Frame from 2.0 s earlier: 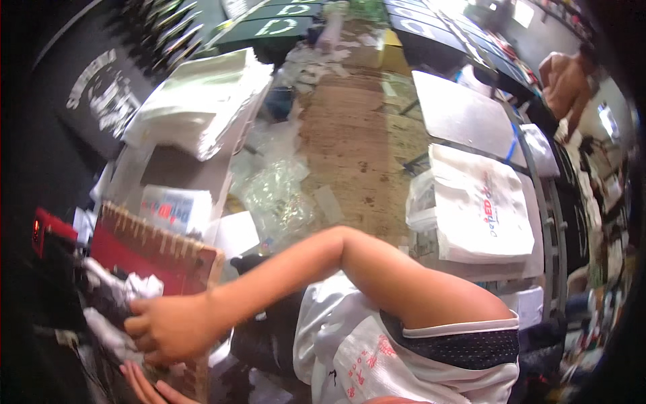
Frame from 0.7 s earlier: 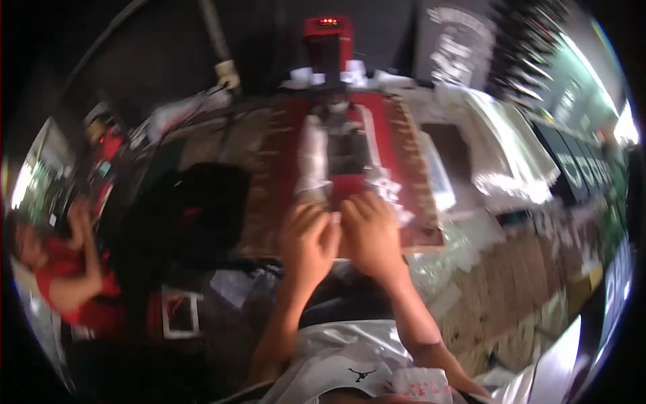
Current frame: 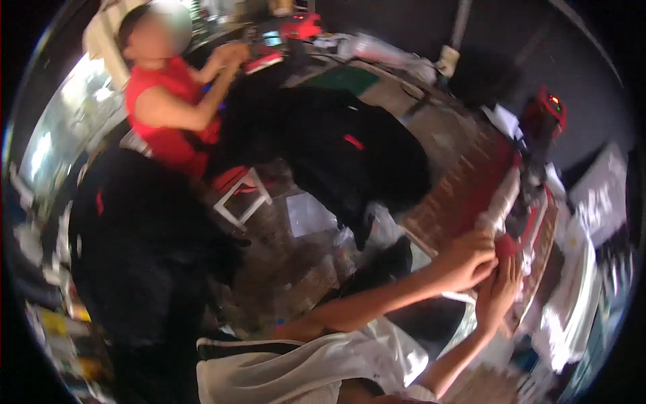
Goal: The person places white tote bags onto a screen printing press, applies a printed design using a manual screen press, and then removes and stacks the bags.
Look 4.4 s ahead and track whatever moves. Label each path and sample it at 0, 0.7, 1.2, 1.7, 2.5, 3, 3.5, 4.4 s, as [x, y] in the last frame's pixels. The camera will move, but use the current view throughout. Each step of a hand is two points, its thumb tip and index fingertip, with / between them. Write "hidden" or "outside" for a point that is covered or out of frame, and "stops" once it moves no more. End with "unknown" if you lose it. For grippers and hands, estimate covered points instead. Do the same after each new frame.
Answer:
red heat press lid with handle: [500, 227] [507, 232] [506, 232] [500, 228] [499, 233] [497, 231] [496, 230] [525, 235]
left hand: [491, 262]/[487, 259] [471, 243]/[467, 238] [471, 243]/[465, 238] [470, 242]/[469, 234] [479, 255]/[478, 252] [477, 254]/[479, 252] [457, 278]/[481, 251] [483, 304]/[506, 291]
right hand: [491, 263]/[498, 253] [471, 255]/[481, 257] [471, 253]/[480, 254] [474, 254]/[484, 254] [479, 260]/[488, 259] [479, 259]/[488, 259] [473, 275]/[487, 261] [513, 294]/[535, 283]

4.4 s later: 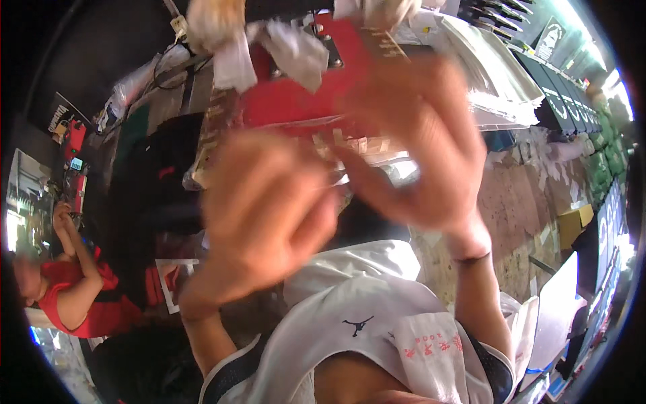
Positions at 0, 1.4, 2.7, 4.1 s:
red heat press lid with handle: [303, 81] outside stops
logo transfer film sheet: hidden [311, 112] [302, 115] [440, 201]
left hand: [324, 197]/[326, 162] [263, 161]/[268, 144] [253, 133]/[251, 123] [288, 107]/[312, 87]
right hand: [343, 154]/[339, 118] [392, 180]/[374, 162] [291, 110]/[290, 110] [463, 173]/[463, 171]

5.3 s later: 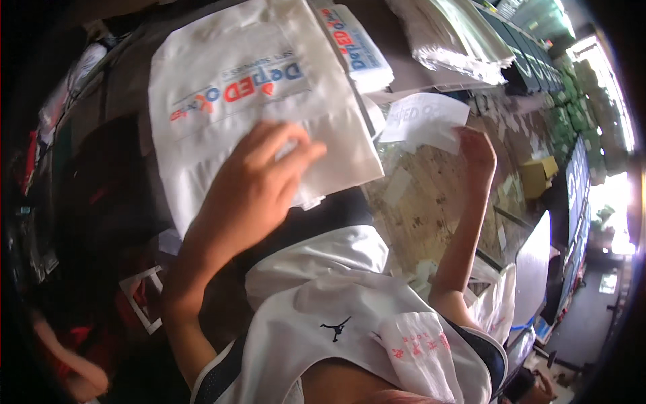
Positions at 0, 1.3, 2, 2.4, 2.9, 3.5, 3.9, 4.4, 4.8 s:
white tote bag: [257, 111] [264, 166] [533, 234] [518, 318] [479, 326] [480, 329] [481, 330] [509, 312] [509, 312]
left hand: [288, 164]/[318, 147] [264, 251]/[263, 245] [278, 193]/[285, 204] [524, 265]/[514, 270] [470, 289]/[474, 283] [481, 313]/[478, 283] [484, 315]/[483, 279] [474, 278]/[473, 258] [361, 194]/[364, 197]
right hand: [461, 141]/[459, 135] [307, 44]/[308, 21] [604, 170]/[609, 142] [548, 353]/[554, 348] [482, 354]/[482, 359] [477, 362]/[469, 367] [486, 357]/[479, 364] [553, 216]/[554, 207] [451, 37]/[462, 34]

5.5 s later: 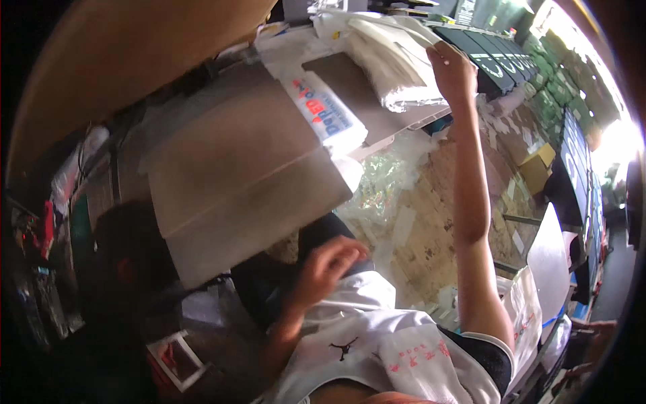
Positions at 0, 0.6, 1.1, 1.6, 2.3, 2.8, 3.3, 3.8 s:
white tote bag: [394, 45] [287, 190] [255, 178] [249, 178] [252, 165] [245, 162] [238, 162] [246, 166]
logo transfer film sheet: hidden hidden [328, 109] [324, 102] [336, 104] [335, 102] [316, 193] [228, 147]
left hand: [356, 251]/[365, 250] [214, 215]/[217, 211] [177, 191]/[158, 181] [280, 260]/[278, 212] [278, 240]/[261, 184] [279, 239]/[261, 183] [252, 239]/[243, 181] [177, 151]/[172, 142]
right hand: [436, 53]/[437, 58] [312, 272]/[315, 256] [358, 146]/[357, 134] [340, 135]/[337, 127] [359, 110]/[370, 107] [365, 103]/[370, 103] [314, 149]/[310, 142] [261, 98]/[260, 96]

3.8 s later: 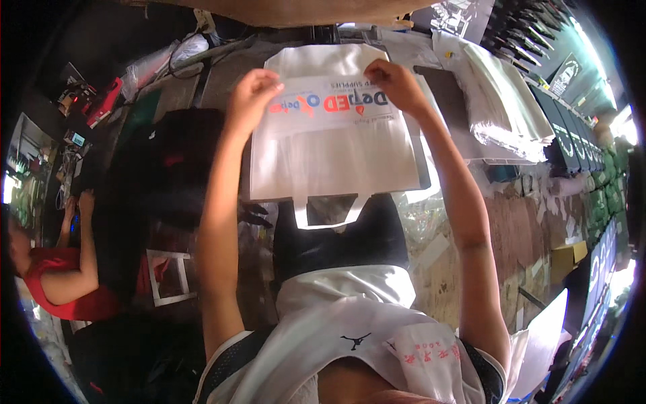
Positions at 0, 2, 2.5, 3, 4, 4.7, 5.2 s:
red heat press lid with handle: [303, 10] [319, 16] [333, 117] [342, 118] [313, 125] [302, 132] [304, 128]
left hand: [280, 86]/[277, 77] [331, 161]/[327, 121] [158, 248]/[222, 182] [340, 168]/[344, 144] [348, 170]/[347, 148] [344, 166]/[340, 150] [344, 170]/[341, 152]
right hand: [368, 76]/[367, 73] outside [408, 64]/[404, 32] [359, 176]/[362, 152] [361, 157]/[364, 145] [361, 152]/[364, 139] [360, 156]/[362, 148]

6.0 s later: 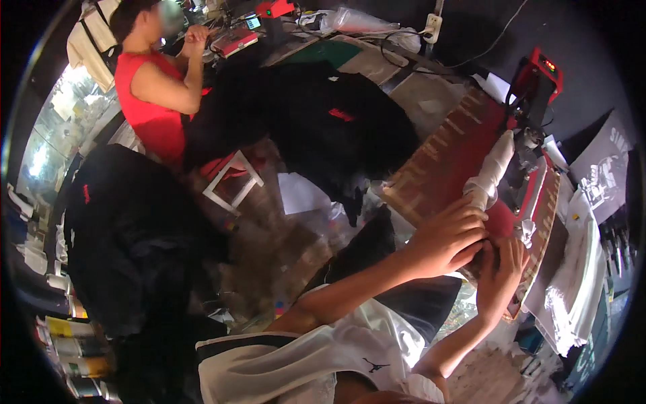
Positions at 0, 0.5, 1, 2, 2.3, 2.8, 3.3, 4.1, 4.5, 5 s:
left hand: [474, 249]/[484, 235] [475, 246]/[484, 233] [474, 247]/[484, 233] [476, 251]/[486, 235] [475, 250]/[486, 235] [475, 251]/[487, 234] [476, 250]/[487, 234] [471, 245]/[482, 230] [456, 262]/[482, 232] [452, 260]/[477, 234]
right hand: [488, 245]/[494, 243] [489, 245]/[494, 242] [488, 245]/[493, 246] [488, 244]/[492, 245] [487, 243]/[492, 246] [488, 244]/[492, 246] [488, 243]/[492, 246] [482, 243]/[488, 243] [470, 261]/[487, 246] [462, 264]/[488, 244]

